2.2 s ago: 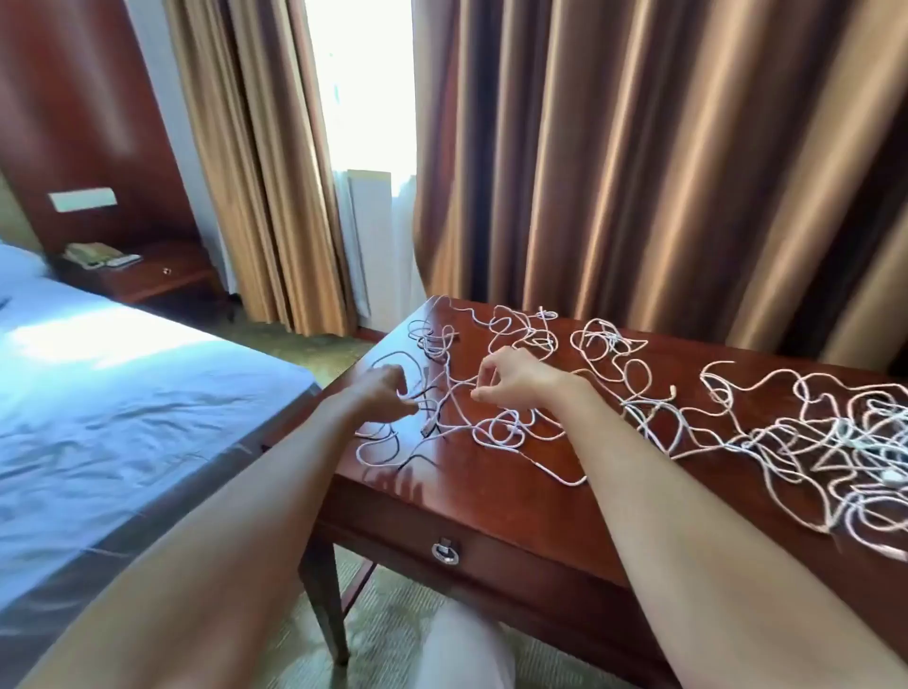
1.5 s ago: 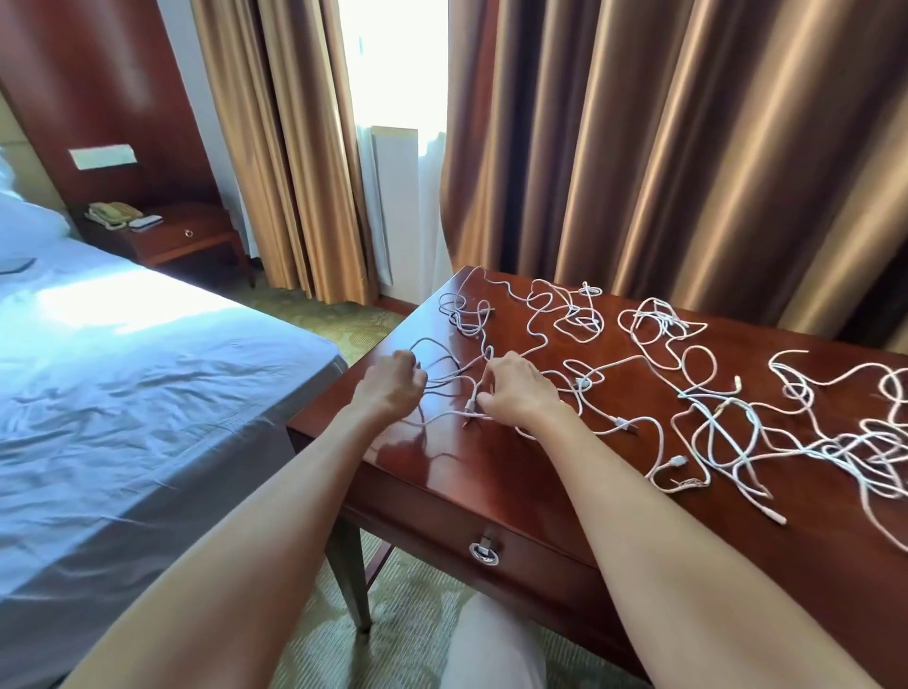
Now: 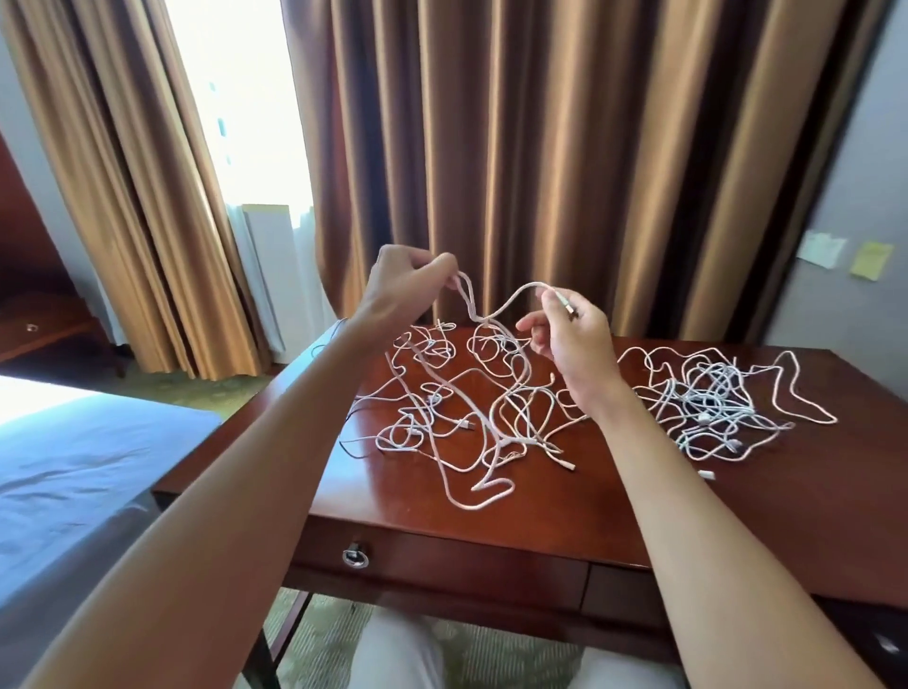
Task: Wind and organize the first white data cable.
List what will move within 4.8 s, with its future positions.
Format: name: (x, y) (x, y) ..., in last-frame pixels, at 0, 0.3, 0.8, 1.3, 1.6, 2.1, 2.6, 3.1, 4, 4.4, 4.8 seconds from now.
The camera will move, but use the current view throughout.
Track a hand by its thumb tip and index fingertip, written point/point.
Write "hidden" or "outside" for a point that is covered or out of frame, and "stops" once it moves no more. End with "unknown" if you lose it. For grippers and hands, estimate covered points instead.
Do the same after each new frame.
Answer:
white data cable: (480, 321) (483, 342) (468, 417) (489, 418) (457, 395) (513, 439) (459, 492) (474, 504) (507, 420) (516, 451) (550, 470)
left hand: (450, 266)/(458, 290) (452, 298)/(456, 317) (485, 311)/(492, 325) (488, 300)/(496, 317) (474, 321)/(481, 336) (457, 391)/(463, 409) (504, 377)/(517, 420) (492, 394)/(498, 412) (505, 391)/(525, 408) (518, 396)/(536, 407) (501, 354)/(518, 350)
right hand: (547, 294)/(535, 290) (553, 282)/(532, 299) (510, 312)/(506, 345) (481, 333)/(477, 372) (507, 330)/(501, 358) (554, 334)/(537, 361) (502, 382)/(521, 449) (536, 388)/(521, 430) (521, 368)/(495, 380) (511, 366)/(491, 382) (505, 351)/(507, 388)

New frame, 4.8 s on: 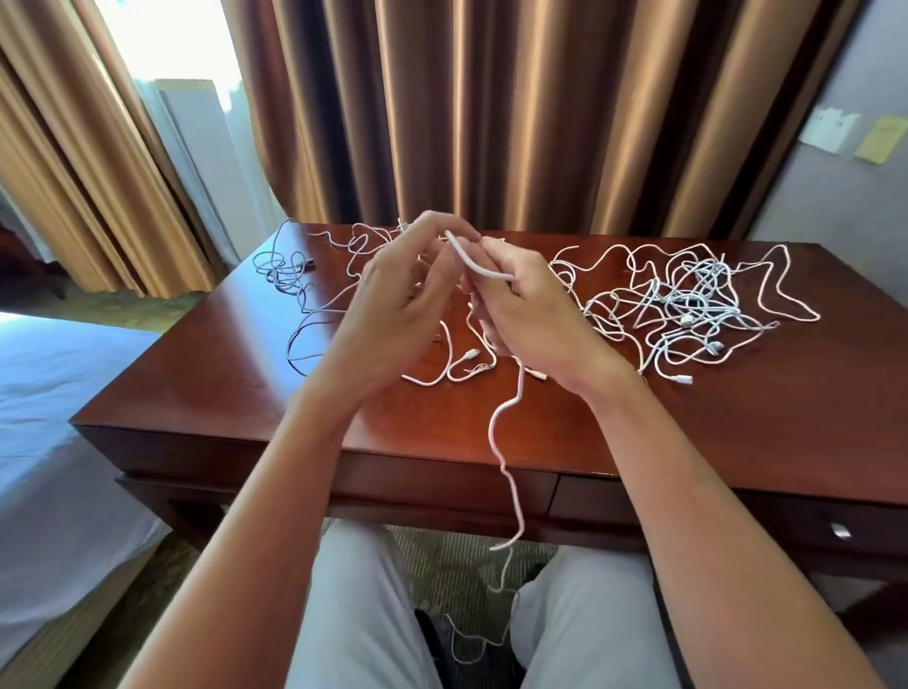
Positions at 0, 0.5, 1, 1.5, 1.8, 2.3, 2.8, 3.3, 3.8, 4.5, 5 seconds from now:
white data cable: (516, 386) (513, 373) (513, 359) (499, 335) (487, 328) (491, 330) (482, 344) (507, 332) (500, 346) (497, 358) (508, 319)
left hand: (457, 245)/(479, 241) (448, 258)/(436, 297) (459, 289)/(460, 324) (474, 318)/(487, 358) (473, 314)/(494, 340) (487, 327)/(473, 385) (459, 304)/(452, 354) (462, 300)/(490, 325) (483, 323)/(503, 324) (481, 335)/(494, 327) (480, 340)/(498, 321)
right hand: (462, 242)/(465, 290) (470, 267)/(438, 291) (474, 274)/(474, 272) (510, 276)/(514, 289) (497, 309)/(457, 314) (492, 310)/(465, 335) (519, 315)/(492, 326) (524, 319)/(509, 306) (521, 330)/(494, 337) (509, 304)/(491, 349) (549, 321)/(521, 329)

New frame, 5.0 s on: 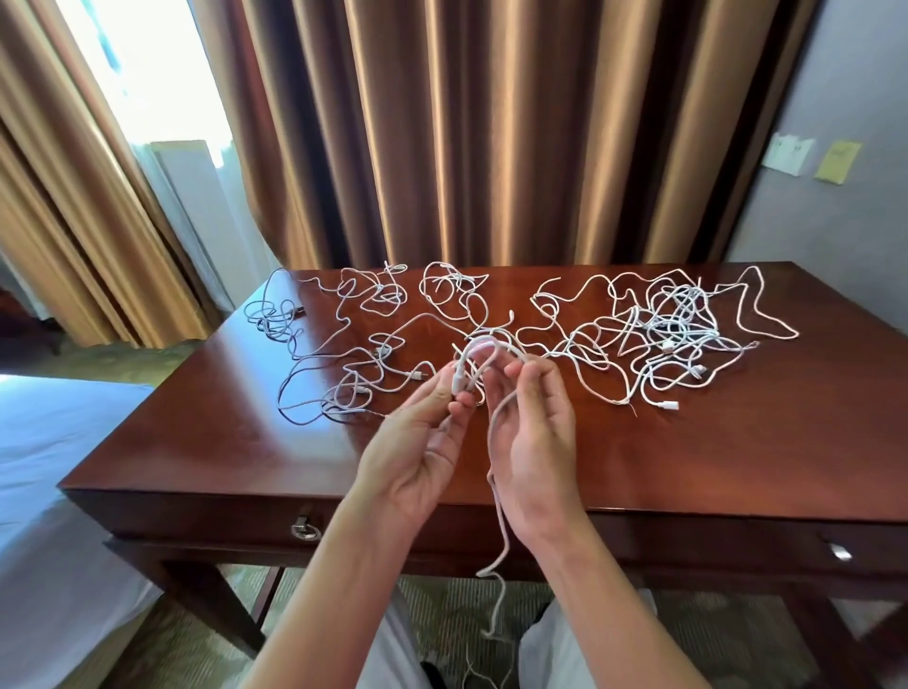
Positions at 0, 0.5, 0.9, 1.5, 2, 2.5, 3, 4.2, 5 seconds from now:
white data cable: (485, 362) (499, 372) (534, 392) (510, 448) (521, 459) (514, 433) (463, 471) (487, 472) (504, 416)
left hand: (461, 383)/(476, 365) (495, 404)/(503, 393) (497, 448)/(506, 456) (516, 444)/(526, 361) (503, 448)/(509, 427) (462, 412)/(476, 425) (439, 444)/(422, 470) (475, 450)/(495, 444) (471, 424)/(492, 415)
right hand: (524, 363)/(497, 373) (487, 357)/(463, 383) (516, 358)/(502, 383) (514, 374)/(519, 466) (513, 390)/(541, 479) (507, 418)/(450, 484) (526, 422)/(547, 468) (477, 409)/(491, 445) (488, 425)/(512, 385)

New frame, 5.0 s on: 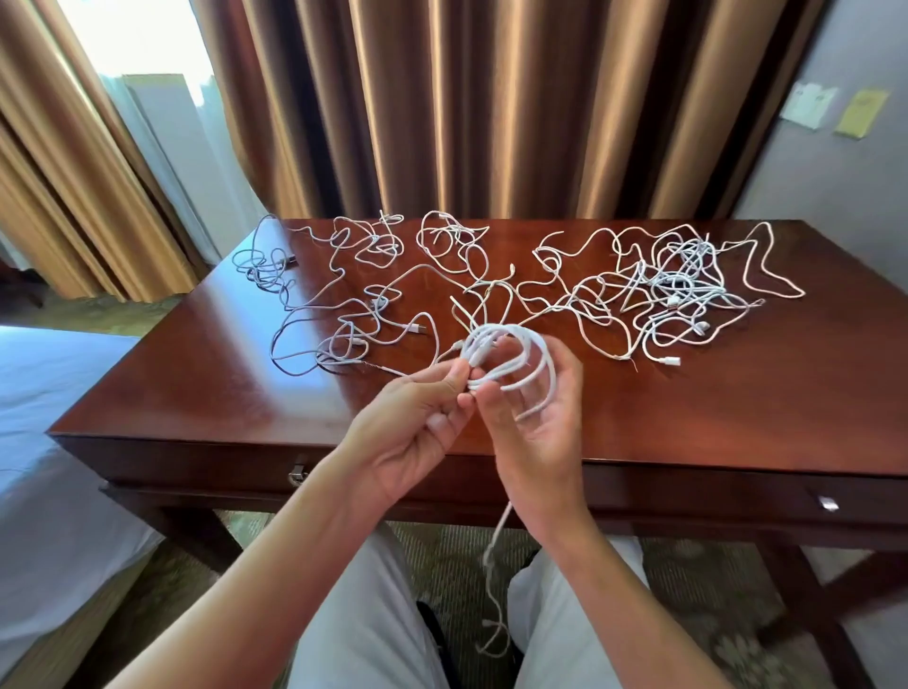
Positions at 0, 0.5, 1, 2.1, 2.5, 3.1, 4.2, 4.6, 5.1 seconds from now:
white data cable: (508, 364) (521, 366) (493, 402) (518, 371) (502, 412) (475, 417) (534, 391) (512, 412) (498, 374)
left hand: (472, 373)/(494, 364) (473, 391)/(482, 393) (472, 377)/(465, 393) (501, 404)/(518, 434) (473, 397)/(506, 384) (452, 396)/(465, 395) (491, 399)/(474, 410) (469, 382)/(511, 373) (456, 360)/(475, 346)
right hand: (493, 370)/(517, 332) (499, 348)/(476, 364) (460, 411)/(477, 443) (504, 361)/(485, 361) (460, 430)/(467, 453) (462, 439)/(487, 454) (517, 368)/(500, 402) (461, 426)/(466, 429) (497, 382)/(536, 406)

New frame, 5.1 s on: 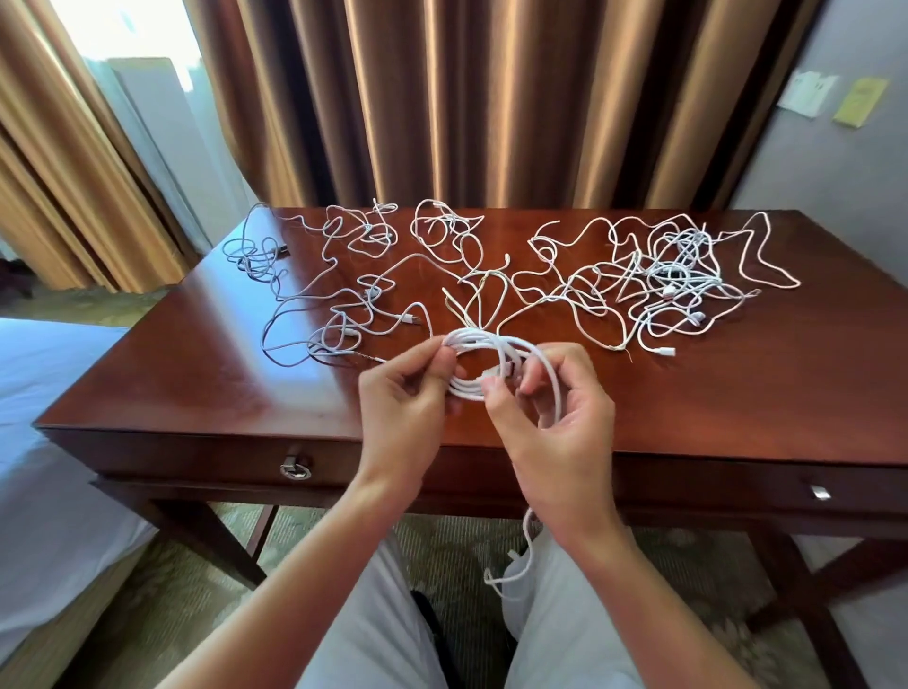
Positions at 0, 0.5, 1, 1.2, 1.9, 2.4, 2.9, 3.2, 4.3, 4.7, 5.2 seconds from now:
white data cable: (491, 364) (519, 377) (502, 401) (490, 385) (527, 374) (506, 383) (465, 362) (494, 351) (484, 419) (480, 411) (485, 421)
left hand: (449, 349)/(468, 335) (512, 404)/(534, 397) (493, 399)/(516, 366) (442, 364)/(478, 341) (509, 386)/(543, 390) (506, 386)/(520, 346) (428, 332)/(449, 319) (468, 355)/(491, 350) (493, 418)/(500, 397) (451, 364)/(474, 380) (468, 374)/(478, 393)
right hand: (490, 372)/(530, 396) (487, 366)/(475, 359) (470, 406)/(470, 427) (448, 407)/(454, 411) (493, 358)/(506, 329) (476, 383)/(474, 400) (472, 379)/(476, 388) (450, 371)/(483, 321) (452, 440)/(444, 420) (445, 430)/(446, 446) (464, 411)/(444, 453)

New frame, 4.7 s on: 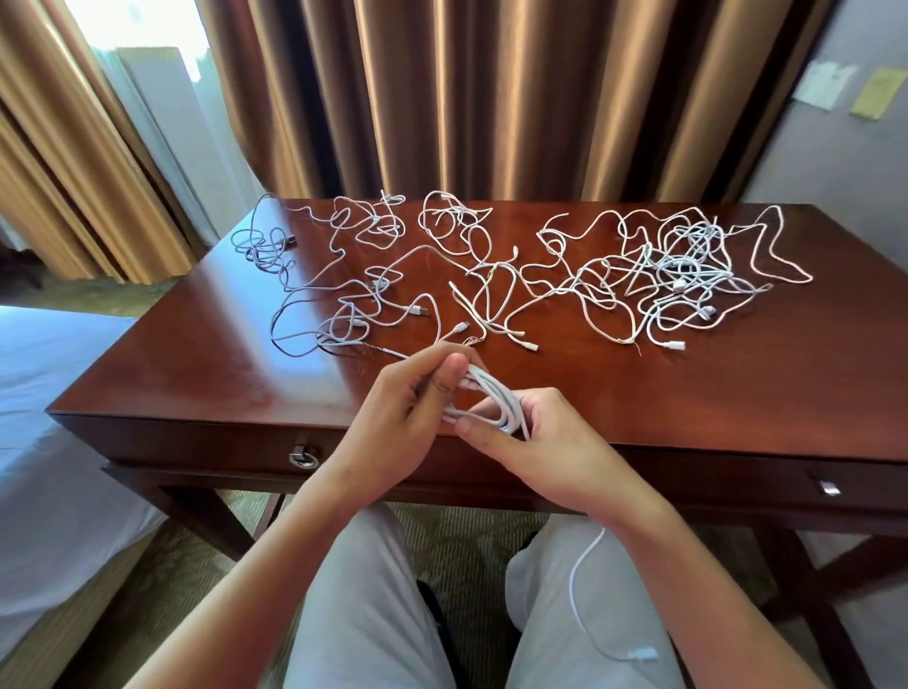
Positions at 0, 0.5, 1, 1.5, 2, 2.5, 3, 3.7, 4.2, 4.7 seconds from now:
white data cable: (490, 401) (495, 411) (476, 375) (491, 387) (509, 432) (505, 409) (482, 395) (513, 442) (492, 394) (479, 404)
left hand: (461, 353)/(483, 370) (478, 363)/(487, 383) (452, 345)/(487, 363) (460, 350)/(455, 389) (492, 378)/(490, 420) (483, 372)/(520, 398) (450, 346)/(443, 364) (494, 376)/(483, 416) (444, 328)/(470, 364) (457, 348)/(451, 381)
right hand: (455, 419)/(455, 435) (475, 400)/(453, 443) (461, 416)/(472, 412) (486, 457)/(478, 459) (497, 395)/(505, 395) (507, 383)/(508, 394) (483, 472)/(482, 480) (509, 370)/(521, 408) (502, 406)/(471, 408) (473, 432)/(502, 442)

